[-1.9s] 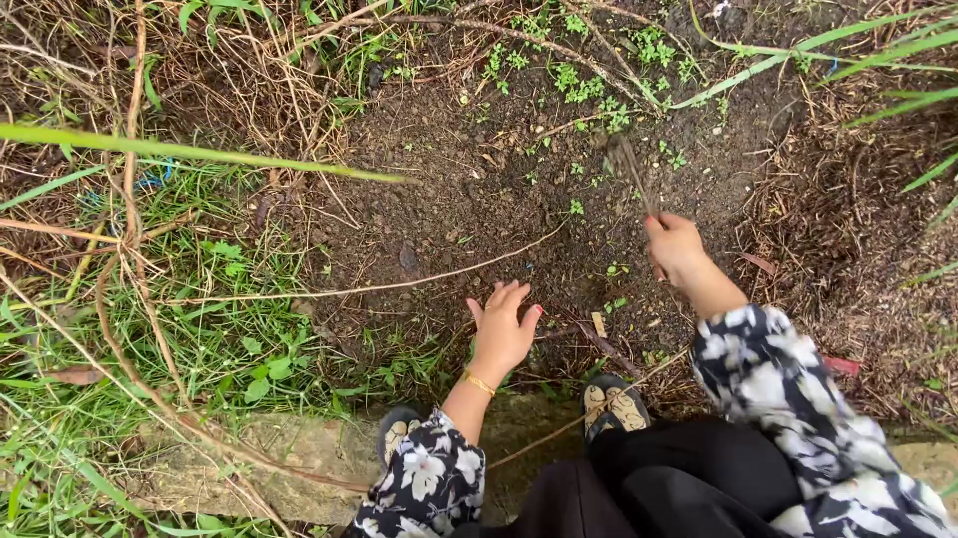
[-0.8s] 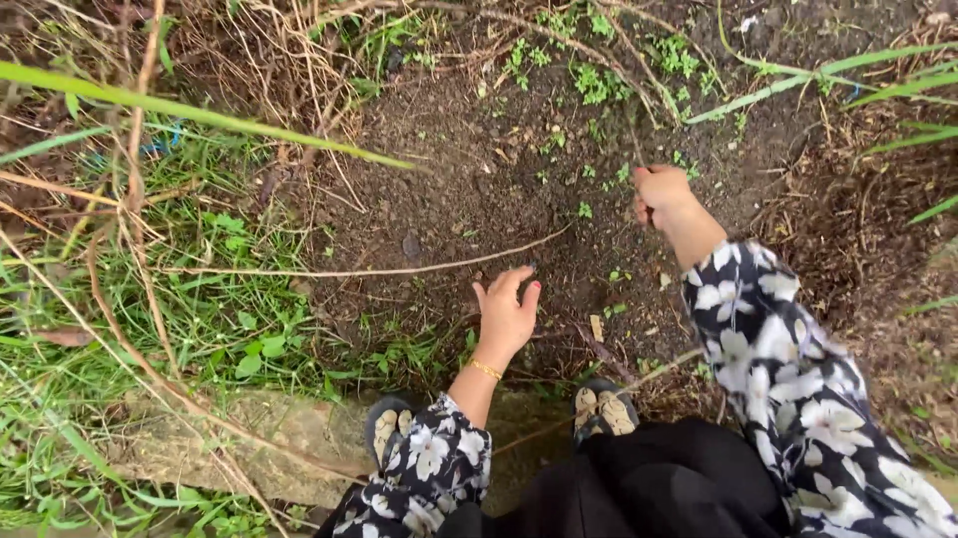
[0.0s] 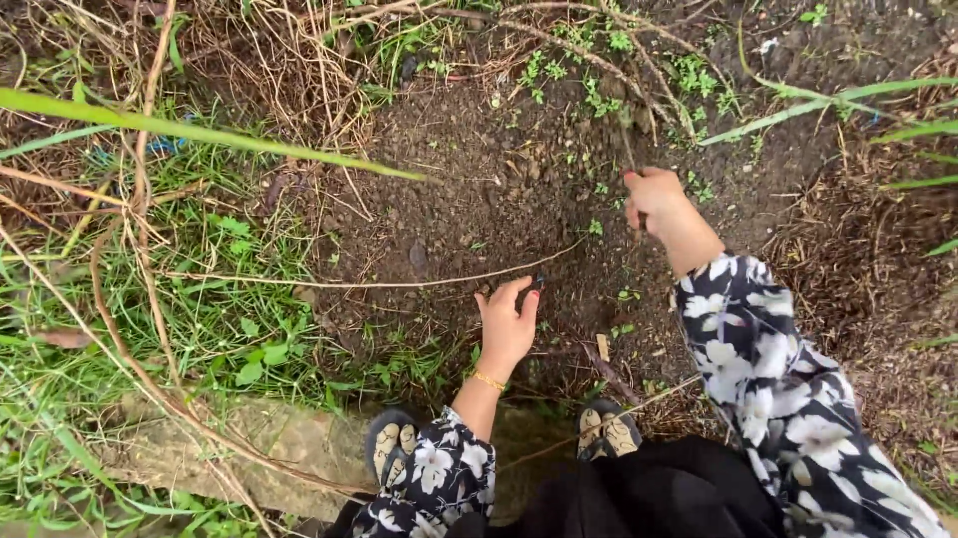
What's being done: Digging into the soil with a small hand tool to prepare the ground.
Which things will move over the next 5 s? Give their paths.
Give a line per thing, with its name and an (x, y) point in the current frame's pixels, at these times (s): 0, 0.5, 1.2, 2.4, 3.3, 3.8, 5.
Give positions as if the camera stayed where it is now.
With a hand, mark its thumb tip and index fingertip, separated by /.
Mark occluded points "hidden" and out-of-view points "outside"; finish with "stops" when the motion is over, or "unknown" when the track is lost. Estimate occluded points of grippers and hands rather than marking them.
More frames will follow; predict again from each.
left hand: (535, 293)/(532, 280) (541, 274)/(539, 260) (531, 271)/(528, 259) (530, 266)/(529, 252) (530, 266)/(529, 253) (531, 271)/(531, 259) (535, 274)/(535, 261)
right hand: (630, 173)/(636, 174) (624, 207)/(629, 193) (604, 134)/(614, 136) (594, 168)/(603, 161) (629, 186)/(636, 170) (682, 118)/(700, 125) (716, 232)/(731, 197)

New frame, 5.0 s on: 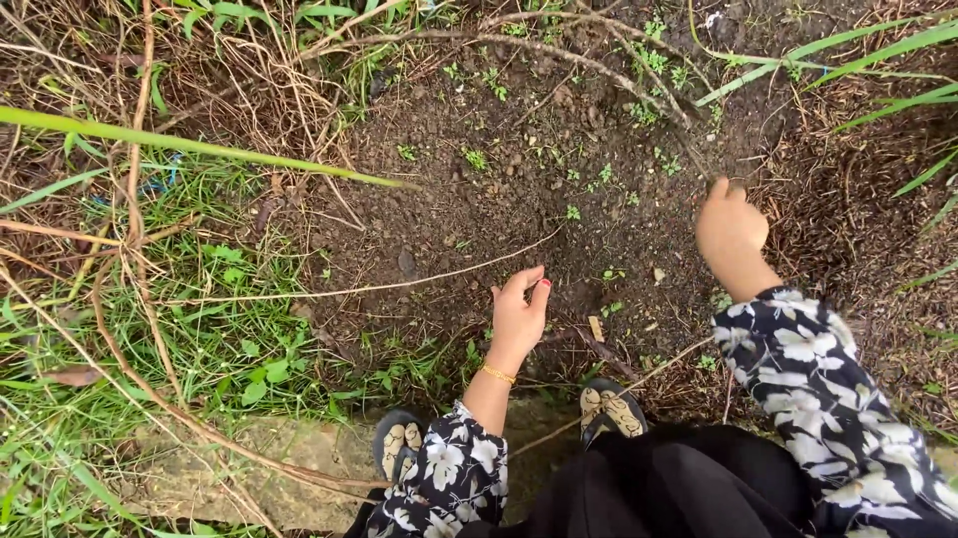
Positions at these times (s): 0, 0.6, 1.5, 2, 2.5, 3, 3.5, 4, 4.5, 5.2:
left hand: (546, 285)/(544, 272) (547, 282)/(545, 269) (554, 280)/(554, 267) (555, 271)/(553, 260) (560, 268)/(560, 256) (556, 270)/(555, 258) (551, 273)/(550, 261) (567, 283)/(567, 269) (566, 281)/(566, 269) (583, 240)/(576, 223)
right hand: (722, 215)/(731, 178) (772, 180)/(769, 172) (626, 165)/(636, 148) (660, 155)/(670, 156) (667, 150)/(676, 153) (711, 113)/(718, 114) (698, 116)/(697, 120) (664, 206)/(673, 207) (693, 205)/(703, 207) (625, 252)/(643, 231)

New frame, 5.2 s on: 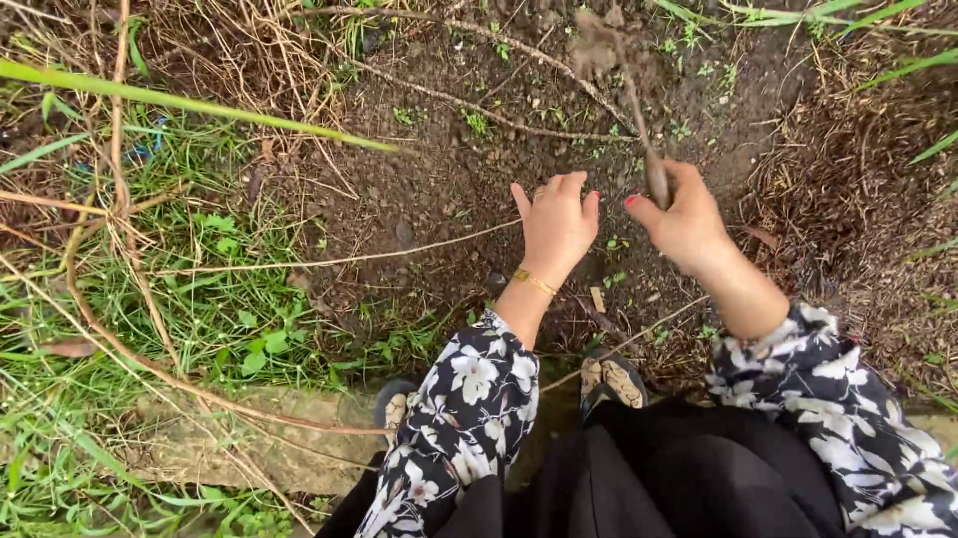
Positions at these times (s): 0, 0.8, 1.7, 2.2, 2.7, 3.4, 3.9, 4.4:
left hand: (589, 195)/(582, 178) (567, 212)/(556, 198) (544, 230)/(527, 220) (551, 232)/(536, 221) (552, 225)/(538, 213) (561, 221)/(547, 211) (555, 229)/(539, 218) (564, 235)/(550, 223)
right hand: (632, 206)/(651, 184) (617, 180)/(646, 148) (714, 140)/(721, 130) (696, 90)/(700, 103) (698, 141)/(705, 135) (684, 123)/(699, 98) (686, 137)/(689, 137) (643, 135)/(654, 129)

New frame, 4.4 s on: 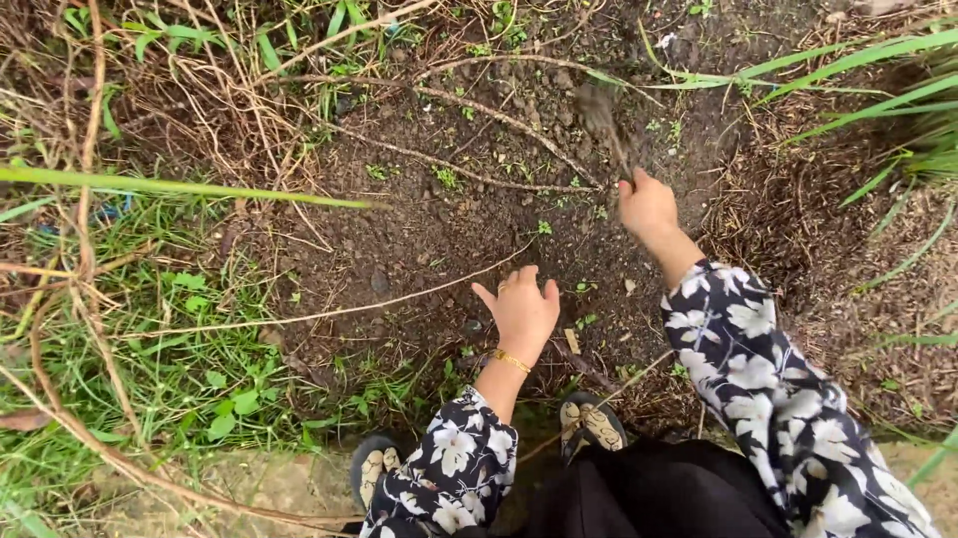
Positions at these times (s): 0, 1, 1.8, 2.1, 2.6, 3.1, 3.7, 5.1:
left hand: (548, 286)/(534, 274) (564, 287)/(550, 272) (567, 292)/(554, 279) (549, 283)/(536, 270) (552, 282)/(540, 271) (546, 282)/(535, 270) (531, 282)/(519, 272) (519, 289)/(506, 280)
right hand: (617, 187)/(627, 180) (662, 222)/(673, 209) (681, 212)/(684, 221) (683, 226)/(695, 216) (667, 270)/(681, 262) (652, 287)/(658, 266) (631, 264)/(638, 234) (601, 286)/(615, 284)

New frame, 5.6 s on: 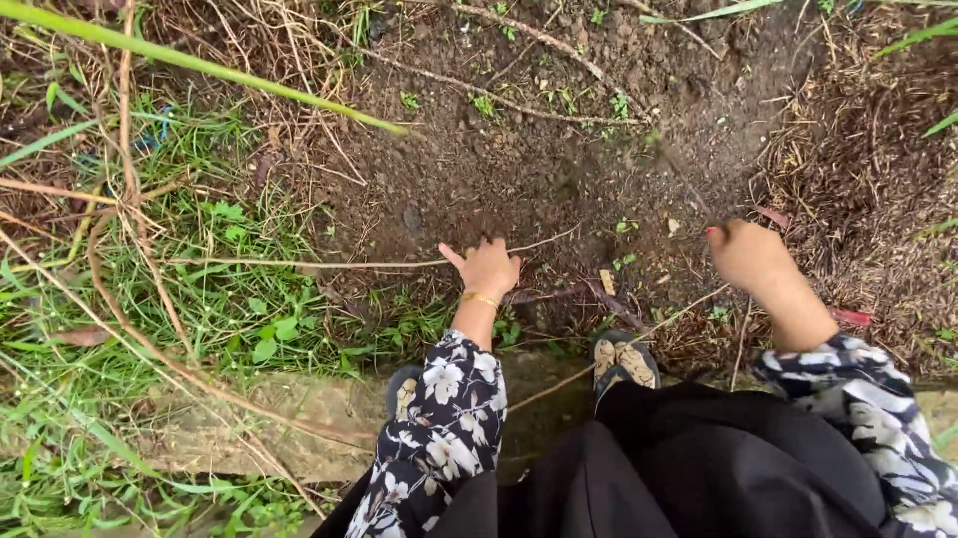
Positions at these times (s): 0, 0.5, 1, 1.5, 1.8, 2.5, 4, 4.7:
right hand: (715, 234)/(726, 246) (677, 247)/(692, 245) (591, 159)/(587, 137) (591, 159)/(586, 143) (628, 175)/(629, 161) (631, 166)/(630, 156) (529, 112)/(530, 104) (543, 146)/(552, 135)

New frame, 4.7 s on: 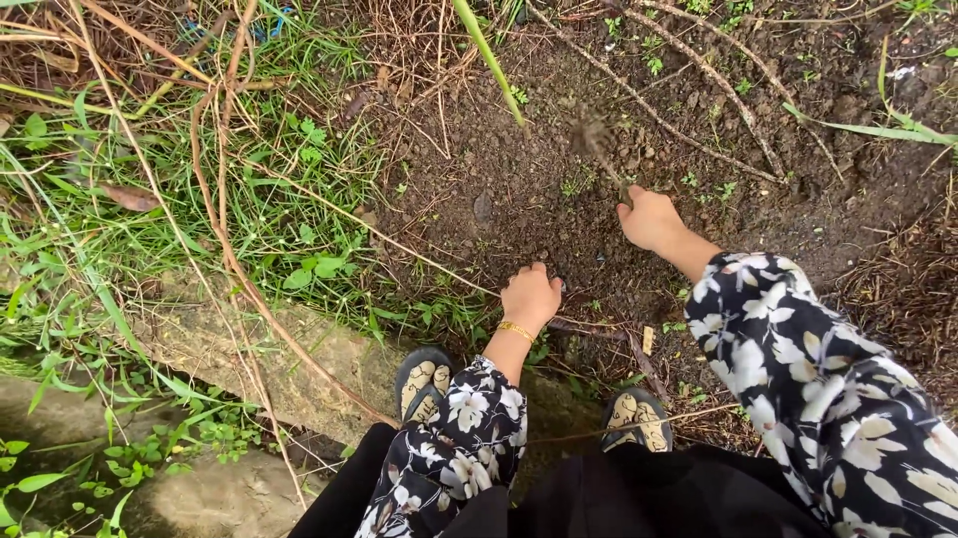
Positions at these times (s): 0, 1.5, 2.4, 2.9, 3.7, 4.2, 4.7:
left hand: (557, 283)/(540, 279) (484, 339)/(479, 322) (480, 328)/(473, 314) (480, 325)/(474, 311) (481, 323)/(468, 312) (479, 320)/(468, 309) (477, 318)/(466, 303)
right hand: (624, 206)/(633, 198) (587, 258)/(599, 242) (607, 276)/(619, 269) (571, 302)/(578, 304) (560, 294)/(570, 282) (554, 289)/(571, 275) (555, 288)/(570, 270)

